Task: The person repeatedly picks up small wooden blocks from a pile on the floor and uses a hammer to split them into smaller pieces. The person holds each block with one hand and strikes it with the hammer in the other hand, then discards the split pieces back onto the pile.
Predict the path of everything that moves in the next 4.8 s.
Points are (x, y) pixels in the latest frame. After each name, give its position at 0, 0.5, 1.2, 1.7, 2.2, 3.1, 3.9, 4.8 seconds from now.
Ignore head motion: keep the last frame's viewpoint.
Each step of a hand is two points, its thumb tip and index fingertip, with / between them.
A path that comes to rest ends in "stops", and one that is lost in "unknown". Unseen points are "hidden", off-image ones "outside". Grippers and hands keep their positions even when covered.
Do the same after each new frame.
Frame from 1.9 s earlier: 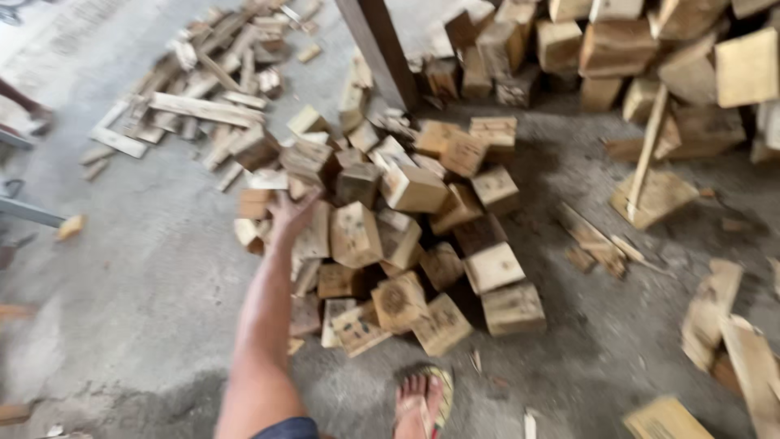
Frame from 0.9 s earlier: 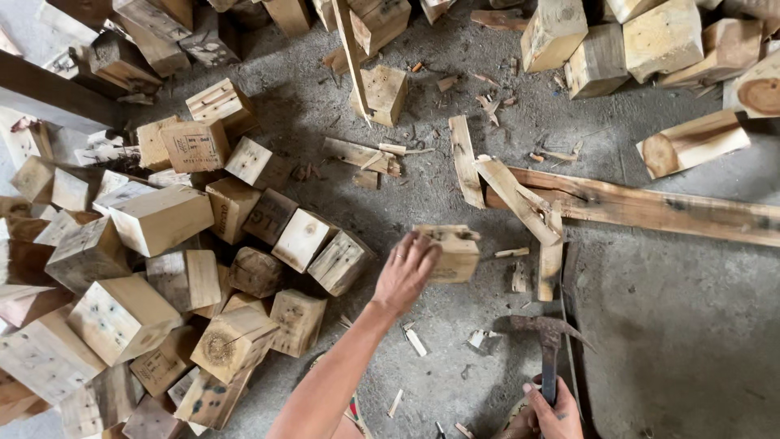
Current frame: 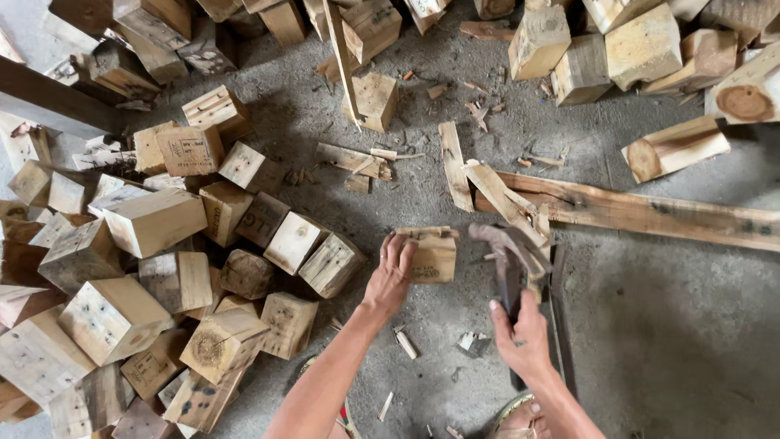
stamped wooden block with nails: (428, 255) (437, 260) (432, 271) (435, 277) (433, 291) (441, 263) (429, 251) (437, 252)
claw hammer: (508, 265) (504, 262) (525, 295) (525, 306) (502, 297) (518, 305) (533, 305) (550, 249)
left hand: (397, 276)/(415, 240) (402, 278)/(424, 235) (389, 275)/(435, 233) (393, 286)/(433, 248) (402, 312)/(423, 260) (423, 259)/(416, 239) (435, 283)/(420, 248) (431, 286)/(407, 243)
right hand: (496, 308)/(515, 293) (492, 301)/(506, 297) (506, 333)/(521, 330) (509, 340)/(519, 344) (494, 330)/(509, 325) (499, 342)/(512, 349) (511, 346)/(519, 347) (513, 294)/(526, 293)

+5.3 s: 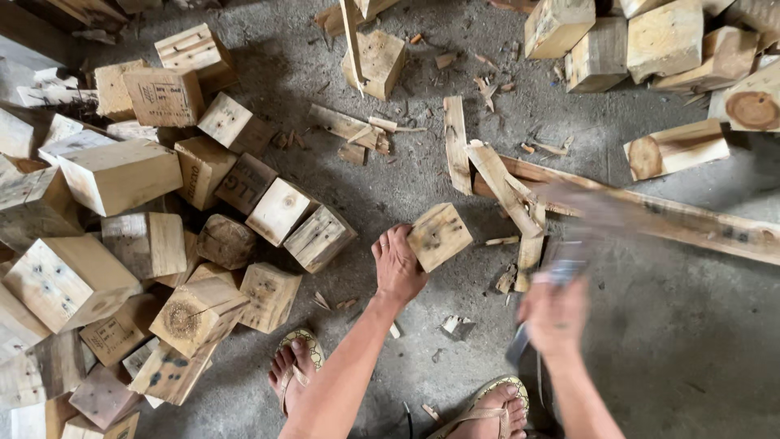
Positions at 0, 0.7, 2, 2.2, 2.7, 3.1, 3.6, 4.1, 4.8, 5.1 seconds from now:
stamped wooden block with nails: (438, 237) (438, 233) (440, 229) (442, 227) (444, 227) (440, 229) (444, 227) (433, 215) (443, 241) (442, 242)
claw hammer: (578, 235) (516, 242) (572, 222) (506, 230) (523, 230) (488, 242) (495, 227) (583, 219) (493, 270) (513, 256)
left hand: (421, 269)/(405, 226) (425, 266)/(406, 223) (424, 259)/(409, 215) (427, 261)/(410, 215) (427, 260)/(411, 216) (427, 260)/(412, 218) (430, 261)/(413, 216) (423, 245)/(427, 222) (429, 261)/(443, 204) (430, 259)/(442, 204)
right hand: (533, 280)/(538, 279) (515, 283)/(518, 284) (518, 254)/(533, 247) (502, 272)/(517, 269) (510, 274)/(523, 276) (501, 286)/(515, 283) (504, 274)/(514, 267) (553, 272)/(556, 258) (489, 308)/(503, 300) (494, 299)/(510, 294)

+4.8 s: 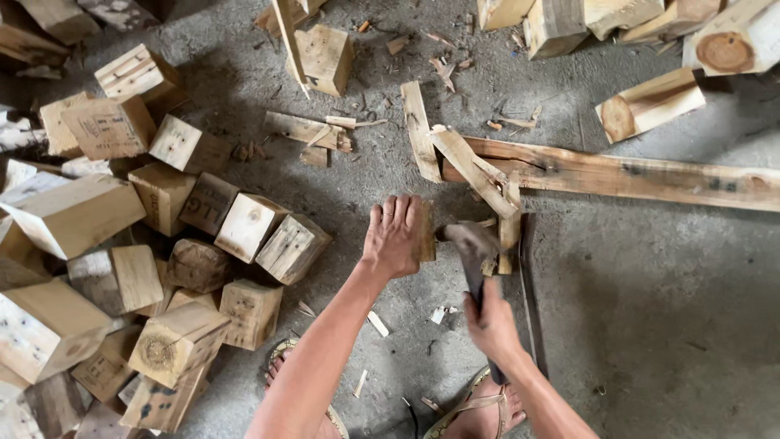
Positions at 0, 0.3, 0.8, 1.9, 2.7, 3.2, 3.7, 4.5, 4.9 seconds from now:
stamped wooden block with nails: (418, 232) (417, 233) (406, 231) (399, 239) (404, 235) (403, 237) (414, 230) (419, 232) (424, 233)
claw hammer: (472, 255) (488, 238) (640, 224) (552, 254) (575, 241) (503, 218) (506, 224) (566, 236) (516, 249)
left hand: (407, 253)/(413, 194) (407, 252)/(411, 194) (415, 264)/(382, 201) (407, 271)/(377, 205) (420, 267)/(367, 215) (418, 270)/(363, 217) (428, 269)/(373, 209) (406, 258)/(404, 226) (415, 264)/(423, 238)
right hand: (471, 294)/(485, 284) (474, 285)/(490, 277) (573, 258)/(571, 256) (497, 273)/(493, 280) (548, 278)/(545, 272) (500, 271)/(505, 267) (503, 269)/(499, 269) (527, 291)/(539, 279) (522, 303)/(539, 304)

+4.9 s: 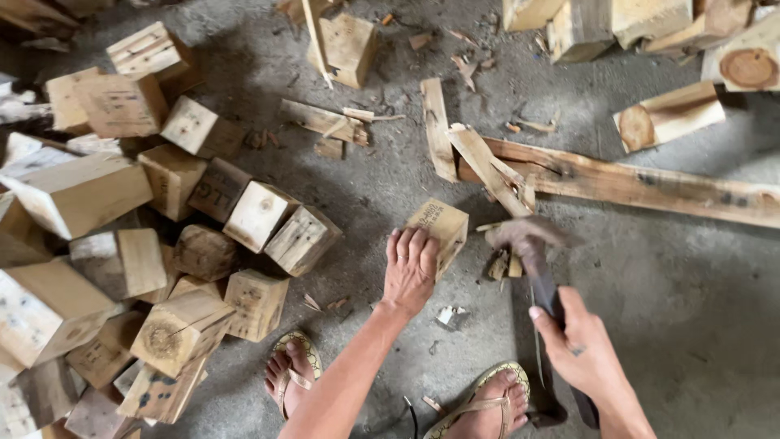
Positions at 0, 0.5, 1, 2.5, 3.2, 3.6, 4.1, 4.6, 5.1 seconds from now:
stamped wooden block with nails: (438, 233) (441, 232) (444, 239) (428, 252) (429, 245) (432, 244) (435, 246) (422, 236) (420, 227)
claw hammer: (533, 255) (509, 277) (533, 284) (477, 255) (550, 241) (480, 244) (479, 250) (552, 249) (561, 267)
left hand: (425, 264)/(436, 238) (434, 267)/(443, 248) (437, 277)/(458, 256) (426, 285)/(402, 229) (432, 277)/(401, 225) (435, 274)/(405, 224) (434, 277)/(409, 227) (390, 235)/(384, 242) (424, 256)/(388, 210)
right hand: (536, 309)/(553, 311) (517, 328)/(532, 311) (527, 330)/(542, 323) (474, 295)/(484, 292) (523, 293)/(535, 287) (480, 285)/(496, 280) (480, 293)/(495, 282) (533, 302)/(541, 299) (514, 313)/(533, 292)

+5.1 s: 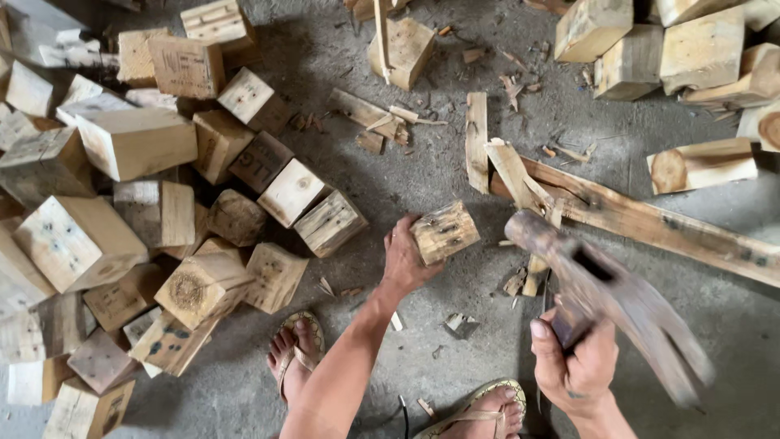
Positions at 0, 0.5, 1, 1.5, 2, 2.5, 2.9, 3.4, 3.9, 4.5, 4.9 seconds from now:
stamped wooden block with nails: (444, 233) (454, 234) (462, 234) (468, 231) (456, 224) (444, 233) (445, 232) (448, 227) (452, 230) (465, 231) (475, 234)
claw hammer: (589, 287) (499, 216) (528, 193) (495, 195) (536, 269) (540, 272) (536, 277) (534, 273) (701, 239) (552, 215) (551, 220)
left hand: (443, 262)/(416, 211) (451, 264)/(426, 211) (458, 268)/(432, 214) (457, 258)/(438, 211) (458, 260)/(463, 231) (446, 260)/(453, 235) (442, 260)/(452, 234) (446, 253)/(444, 215) (455, 260)/(425, 207) (467, 264)/(435, 207) (472, 267)/(440, 209)
right hand: (535, 325)/(557, 307) (508, 274)/(522, 255) (533, 258)/(553, 244) (530, 249)/(539, 227) (519, 315)/(534, 307) (519, 320)/(535, 311) (517, 322)/(531, 310) (518, 319)/(529, 308) (608, 300)/(630, 287) (527, 264)/(553, 238) (553, 278)/(575, 270)

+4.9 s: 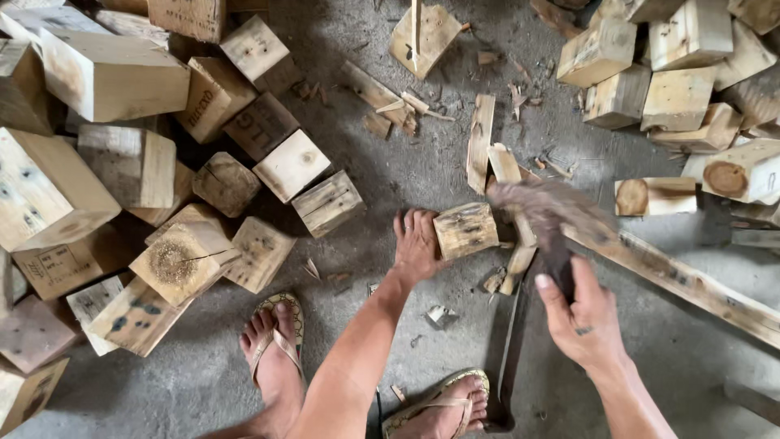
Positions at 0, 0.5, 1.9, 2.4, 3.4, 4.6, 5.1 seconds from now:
stamped wooden block with nails: (464, 230) (461, 231) (417, 221) (418, 220) (441, 222) (442, 217) (448, 215)
claw hammer: (548, 228) (542, 257) (510, 267) (503, 266) (678, 381) (487, 243) (590, 367)
left hand: (457, 261)/(434, 203) (447, 263)/(430, 203) (408, 248)/(424, 222) (406, 244)/(420, 222) (438, 250)/(420, 196) (442, 250)/(422, 191) (445, 244)/(420, 189)
right hand: (544, 280)/(562, 275) (532, 299)/(545, 295) (476, 303)/(491, 293) (479, 302)/(493, 291) (606, 346)/(614, 335) (494, 281)/(511, 279) (510, 294)/(522, 293)

